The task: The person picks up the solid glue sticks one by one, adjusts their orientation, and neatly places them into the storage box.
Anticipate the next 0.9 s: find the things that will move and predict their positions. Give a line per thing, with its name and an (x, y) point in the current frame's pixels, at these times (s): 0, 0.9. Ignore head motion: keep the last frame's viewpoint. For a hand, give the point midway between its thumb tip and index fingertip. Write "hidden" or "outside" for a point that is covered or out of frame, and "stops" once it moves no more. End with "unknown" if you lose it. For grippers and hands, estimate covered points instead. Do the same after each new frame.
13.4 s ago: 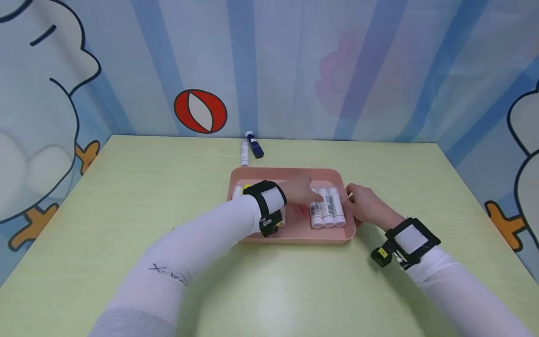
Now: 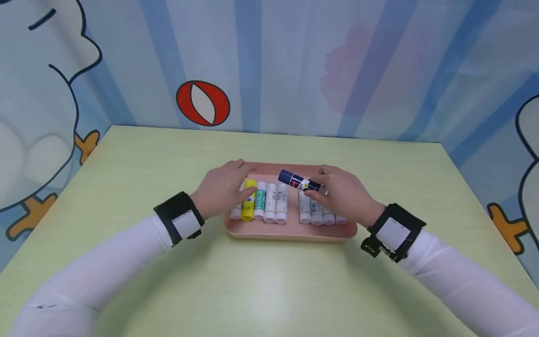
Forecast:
left hand: (258, 180) (237, 187)

